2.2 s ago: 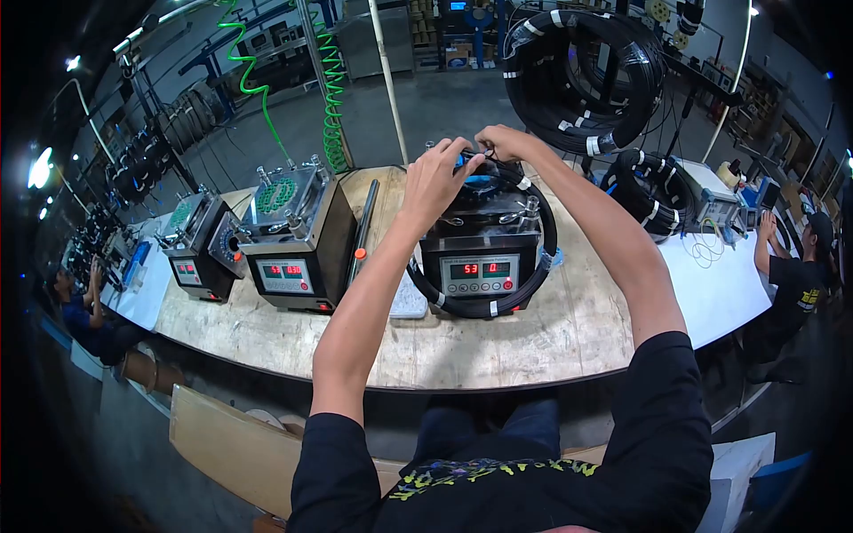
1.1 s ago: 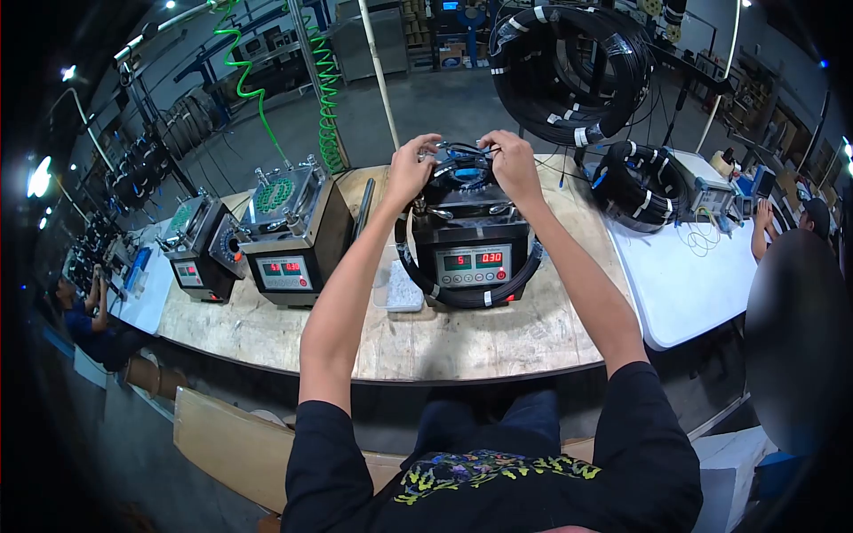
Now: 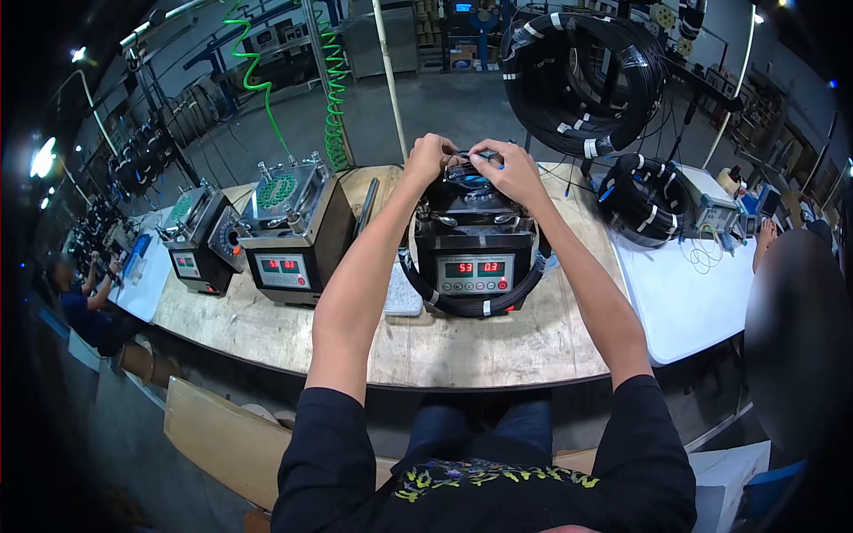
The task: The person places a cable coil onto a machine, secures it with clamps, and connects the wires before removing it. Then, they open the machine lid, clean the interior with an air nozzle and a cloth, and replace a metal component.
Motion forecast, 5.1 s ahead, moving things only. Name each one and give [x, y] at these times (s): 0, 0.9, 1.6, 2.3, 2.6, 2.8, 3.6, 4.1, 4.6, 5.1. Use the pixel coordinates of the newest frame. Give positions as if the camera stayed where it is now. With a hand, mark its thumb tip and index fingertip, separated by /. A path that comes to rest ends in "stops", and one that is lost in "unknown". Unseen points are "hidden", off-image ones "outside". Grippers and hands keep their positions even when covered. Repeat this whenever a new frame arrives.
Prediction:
black cable coil with white tape: [473, 240] [470, 240] [477, 242] [474, 240] [475, 240] [475, 239] [483, 318] [476, 385] stops
left hand: [459, 159]/[452, 150] [458, 146]/[455, 146] [452, 205]/[458, 190] [402, 167]/[417, 146] [395, 202]/[413, 184] [406, 206]/[415, 186] [410, 289]/[414, 256] [426, 355]/[421, 339] [412, 208]/[412, 196] [446, 182]/[443, 171]
right hand: [467, 161]/[475, 156] [467, 149]/[480, 157] [495, 193]/[487, 174] [530, 179]/[520, 168] [548, 200]/[536, 183] [546, 216]/[541, 196] [561, 287]/[559, 248] [528, 358]/[526, 334] [540, 200]/[532, 192] [511, 168]/[513, 151]

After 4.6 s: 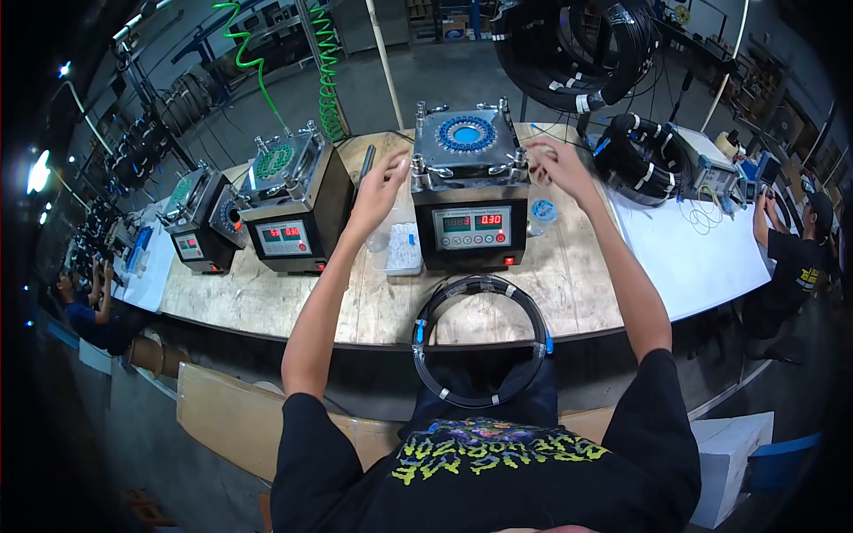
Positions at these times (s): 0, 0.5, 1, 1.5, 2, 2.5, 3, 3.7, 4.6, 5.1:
square metal plate with blue ring: [465, 135] [468, 125] [447, 112] [419, 97] [423, 98] [423, 98] [423, 98] [423, 98] [419, 92] [419, 89]
metal spray nozzle on green hose: hidden hidden hidden hidden hidden hidden [339, 118] [473, 77] [443, 42] [488, 63]
left hand: [407, 163]/[406, 152] [439, 136]/[435, 127] [424, 136]/[436, 114] [406, 110]/[394, 112] [335, 112]/[337, 108] [304, 112]/[295, 110] [315, 60]/[324, 57] [412, 44]/[428, 30] [412, 138]/[398, 116] [412, 135]/[403, 113]
right hand: [533, 152]/[525, 145] [503, 122]/[505, 107] [465, 95]/[469, 80] [492, 115]/[485, 103] [492, 113]/[486, 105] [488, 114]/[484, 105] [482, 112]/[480, 104] [457, 84]/[440, 73] [425, 30]/[419, 29] [466, 56]/[465, 55]

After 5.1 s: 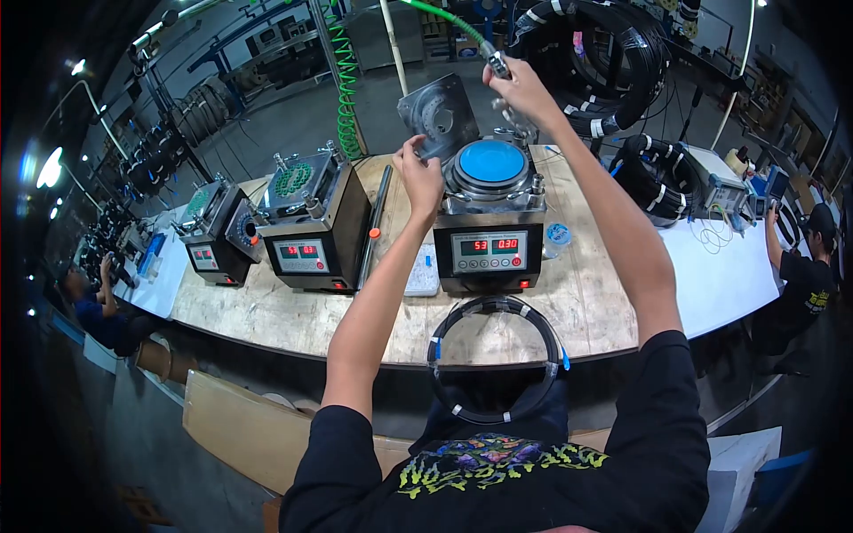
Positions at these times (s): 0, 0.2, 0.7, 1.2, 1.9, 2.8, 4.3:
metal spray nozzle on green hose: [508, 91] [523, 117] [538, 114] [508, 102] [537, 92] [382, 148] hidden
round blue polishing pad: [490, 161] [490, 161] [501, 158] [469, 127] [496, 160] [485, 159] [482, 162]
left hand: [432, 159]/[423, 138] [475, 163]/[470, 147] [493, 182]/[508, 168] [459, 123]/[469, 111] [496, 178]/[501, 167] [365, 106]/[372, 109] [393, 249]/[378, 215]
right hand: [487, 83]/[485, 82] [501, 116]/[498, 115] [522, 115]/[520, 115] [493, 99]/[492, 99] [513, 95]/[513, 90] [487, 181]/[489, 138] [481, 176]/[496, 138]

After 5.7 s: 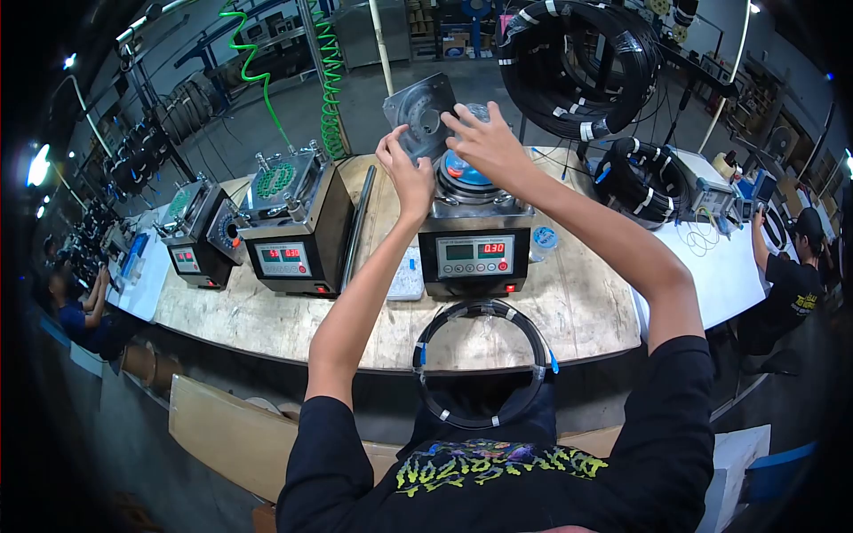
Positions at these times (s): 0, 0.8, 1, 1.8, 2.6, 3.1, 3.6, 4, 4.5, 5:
square metal plate with blue ring: [422, 117] [422, 117] [422, 117] [422, 117] [426, 123] [479, 119] [472, 138] [471, 159] stops
clear bottle with orange cap: [467, 137] [470, 148] [424, 146] [361, 263] [374, 275] stops
left hand: [421, 158]/[405, 128] [441, 141]/[421, 126] [436, 147]/[424, 129] [373, 255]/[352, 234] [422, 139]/[416, 133] [442, 144]/[462, 103] [436, 143]/[415, 112] [433, 161]/[423, 143] [423, 174]/[421, 160] [463, 170]/[456, 141]
right hand: [462, 148]/[461, 143] [482, 163]/[476, 137] [436, 168]/[436, 128] [495, 151]/[487, 124] [500, 144]/[494, 122] [480, 116]/[491, 111] [504, 148]/[516, 120] [503, 165]/[513, 146] [518, 167]/[517, 156] [494, 167]/[492, 143]

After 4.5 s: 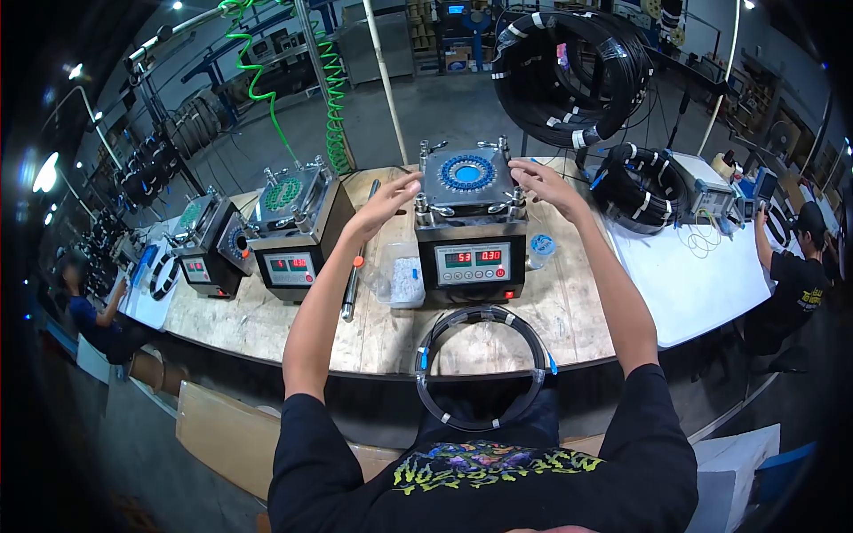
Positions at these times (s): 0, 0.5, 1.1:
left hand: [420, 186]/[420, 173] [457, 181]/[451, 154] [457, 159]/[448, 141]
right hand: [510, 176]/[510, 166] [488, 178]/[486, 154] [483, 151]/[487, 140]

